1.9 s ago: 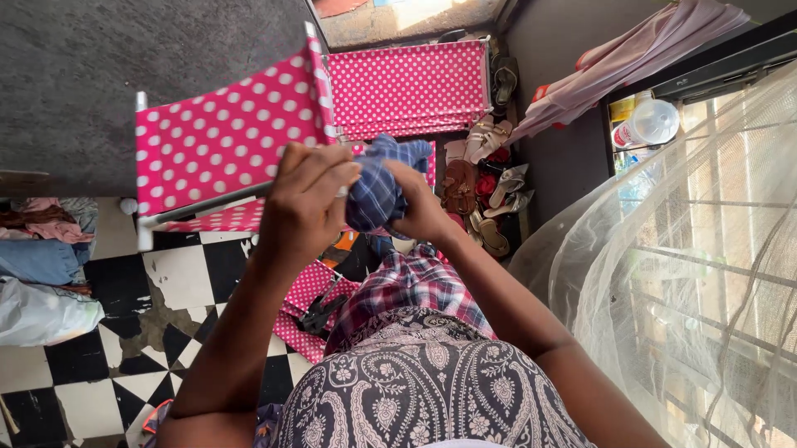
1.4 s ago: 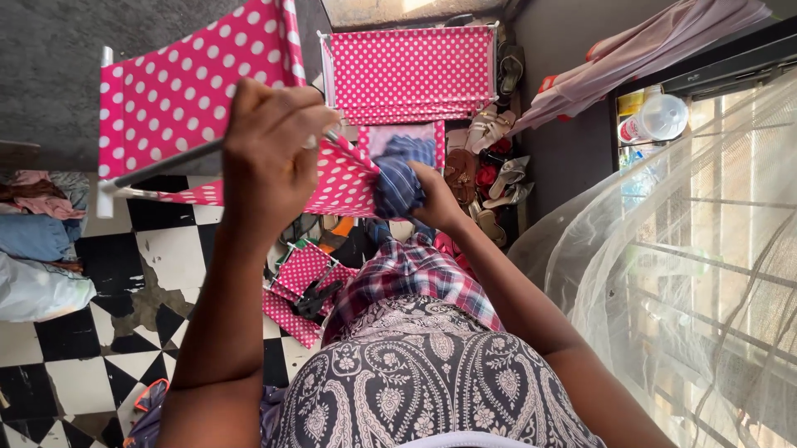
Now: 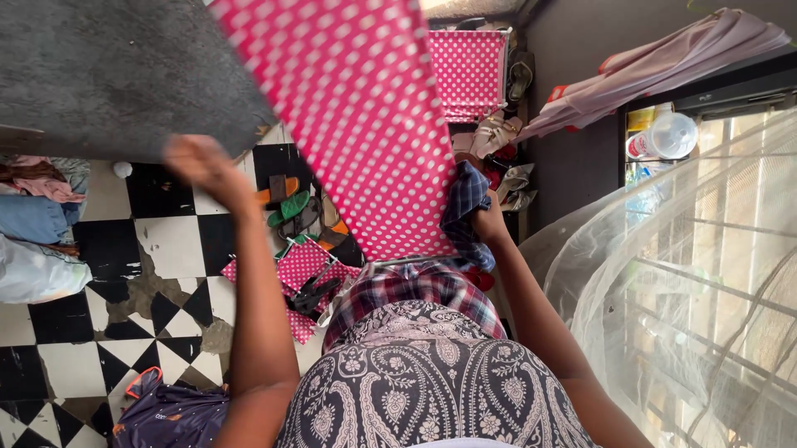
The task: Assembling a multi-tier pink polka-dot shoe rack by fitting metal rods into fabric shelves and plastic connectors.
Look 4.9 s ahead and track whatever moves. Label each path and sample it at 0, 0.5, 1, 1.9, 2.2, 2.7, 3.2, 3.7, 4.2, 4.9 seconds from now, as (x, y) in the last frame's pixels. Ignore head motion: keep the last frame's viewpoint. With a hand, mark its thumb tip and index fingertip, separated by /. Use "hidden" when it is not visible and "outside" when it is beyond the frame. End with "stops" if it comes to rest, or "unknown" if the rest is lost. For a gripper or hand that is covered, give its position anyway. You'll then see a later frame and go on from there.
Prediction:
long pink polka-dot shelf with metal rod frame: (361, 131) (407, 133) (407, 146) (387, 133) (413, 167) (413, 175) (396, 187) (396, 138) (377, 144) (411, 121)
blue checked cloth: (466, 209) (465, 207) (465, 204) (503, 178) (520, 146) (541, 153) (479, 184) (423, 192) (488, 162) (421, 148)
left hand: (198, 141)/(189, 137) (368, 168)/(364, 169) (367, 169)/(363, 163) (353, 182)/(357, 167) (356, 199)/(363, 190) (355, 208)/(364, 196) (320, 215)/(328, 209) (356, 135)/(374, 124) (332, 154)/(346, 137) (334, 122)/(382, 113)
right hand: (467, 196)/(463, 200) (468, 194)/(465, 194) (470, 190)/(467, 182) (529, 162)/(533, 157) (569, 128)/(563, 118) (568, 142)/(574, 131) (474, 170)/(491, 147) (420, 215)/(414, 197) (537, 138)/(524, 122) (371, 172)/(375, 134)

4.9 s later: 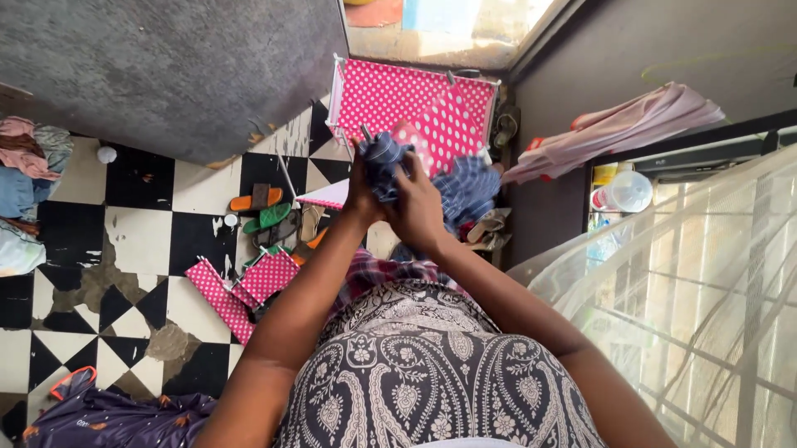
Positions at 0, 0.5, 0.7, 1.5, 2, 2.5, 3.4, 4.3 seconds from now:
long pink polka-dot shelf with metal rod frame: (430, 156) (404, 183) (404, 182) (397, 160) (384, 195) (351, 205) (414, 190) (304, 248)
blue checked cloth: (436, 180) (455, 161) (469, 159) (488, 203) (488, 213) (438, 198) (437, 243) (445, 261)
left hand: (358, 146)/(403, 144) (383, 156)/(412, 150) (385, 162)/(413, 155) (323, 144)/(357, 141) (273, 145)/(314, 148) (209, 169)/(247, 177) (458, 175)/(447, 155) (253, 277)/(264, 279)
right hand: (386, 196)/(396, 162) (472, 129)/(475, 118) (481, 127)/(488, 121) (515, 190)/(518, 180) (497, 178)/(474, 181) (432, 184)/(427, 188) (411, 232)/(428, 221) (443, 261)/(451, 245)

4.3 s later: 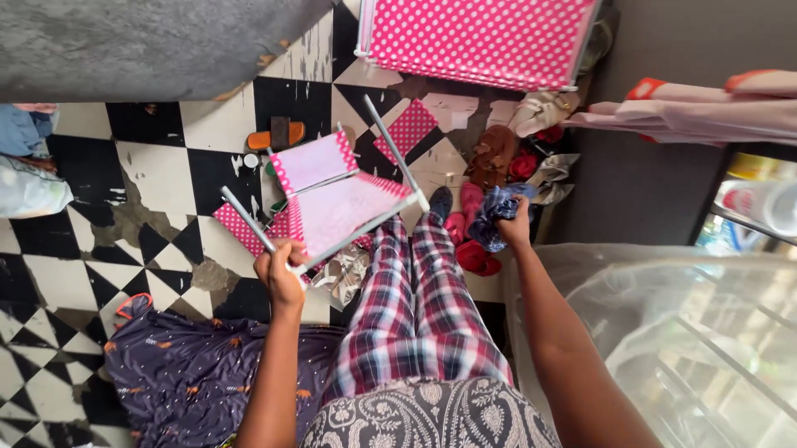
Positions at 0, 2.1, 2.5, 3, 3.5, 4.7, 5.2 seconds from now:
long pink polka-dot shelf with metal rod frame: (339, 209) hidden (353, 214) (391, 188) (391, 172) (436, 133) (434, 128)
blue checked cloth: (498, 214) (495, 154) stops
small pink polka-dot fabric panel: (406, 131) (368, 164) (408, 179) (478, 137) (539, 68) outside outside
right hand: (494, 212)/(507, 194) (386, 172)/(388, 170) (409, 186)/(410, 185) (482, 146)/(484, 137) (559, 75)/(556, 57) outside outside

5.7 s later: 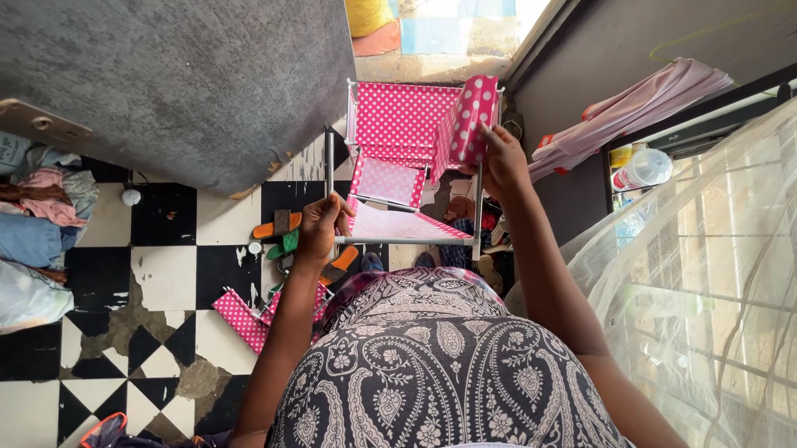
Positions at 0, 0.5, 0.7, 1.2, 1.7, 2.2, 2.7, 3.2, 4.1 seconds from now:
long pink polka-dot shelf with metal rod frame: (396, 220) (407, 215) (423, 211) (461, 210) (436, 212) (436, 217) (433, 219) (427, 223) (388, 217)
small pink polka-dot fabric panel: (466, 122) (460, 132) (459, 128) (485, 130) (462, 122) (411, 115) (429, 121) (439, 136) (480, 156)
left hand: (335, 196)/(351, 216) (333, 188)/(349, 199) (330, 176)/(327, 167) (435, 142)/(429, 152) (402, 126)/(409, 110) (336, 130)/(342, 111) (345, 137)/(351, 122) (370, 149)/(371, 153) (423, 166)/(420, 154)
right hand: (483, 126)/(476, 127) (480, 135)/(474, 146) (483, 129)/(476, 141) (527, 130)/(515, 137) (519, 136)/(503, 135) (494, 141)/(478, 135) (511, 144)/(497, 131) (516, 160)/(507, 147) (424, 177)/(405, 147)

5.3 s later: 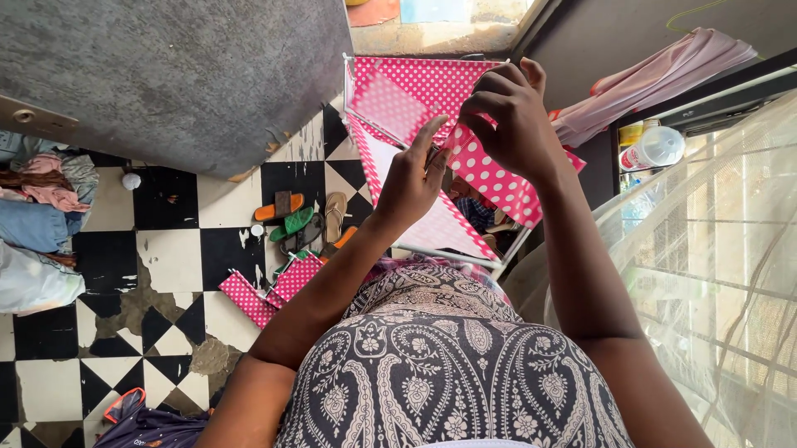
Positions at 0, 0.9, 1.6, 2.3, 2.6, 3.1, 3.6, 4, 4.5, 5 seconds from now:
long pink polka-dot shelf with metal rod frame: (430, 218) (437, 216) (438, 218) (447, 208) (485, 198) (419, 210) (413, 213) (425, 211) stops
small pink polka-dot fabric panel: (511, 172) (512, 158) (513, 165) (524, 146) (519, 118) (459, 99) (457, 94) (471, 92) (458, 95) (447, 89)
left hand: (452, 150)/(443, 117) (447, 153)/(430, 106) (442, 148)/(442, 114) (445, 138)/(449, 109) (445, 135)/(451, 115) (420, 126)/(429, 125) (409, 133)/(413, 134) (419, 135)/(419, 135) (419, 126)/(421, 130) (405, 124)/(414, 130)
right hand: (463, 121)/(469, 121) (549, 186)/(539, 191) (538, 191)/(536, 188) (528, 203)/(524, 197) (434, 197)/(429, 178) (438, 188)/(430, 192) (429, 194)/(421, 196) (428, 194)/(423, 195) (434, 191)/(429, 191) (434, 191)/(430, 189)

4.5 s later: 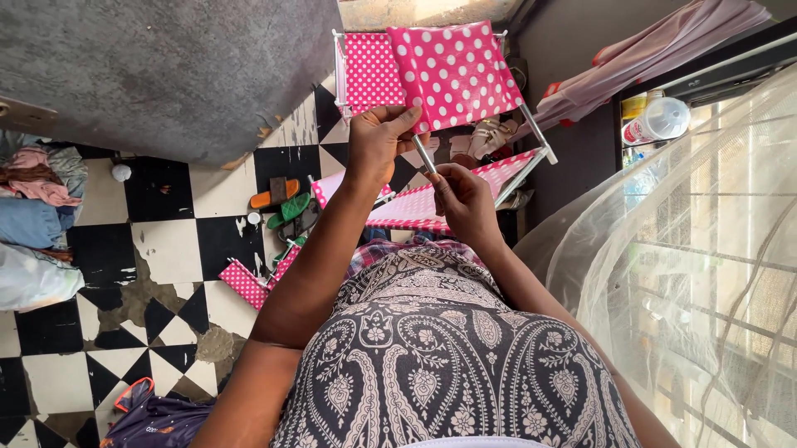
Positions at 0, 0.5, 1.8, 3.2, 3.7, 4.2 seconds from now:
long pink polka-dot shelf with metal rod frame: (421, 203) (422, 197) (423, 186) (437, 163) (426, 160) (424, 159)
small pink polka-dot fabric panel: (456, 75) (444, 69) (439, 62) (456, 47) (467, 54) (476, 64)
left hand: (415, 109)/(418, 113) (401, 106)/(410, 113) (397, 109)/(403, 117) (401, 106)/(403, 102) (417, 122)/(418, 117) (412, 121)/(417, 116)
right hand: (432, 177)/(427, 176) (432, 177)/(427, 175) (432, 174)/(428, 172) (425, 236)/(432, 178) (414, 224)/(433, 155) (406, 217)/(432, 145)

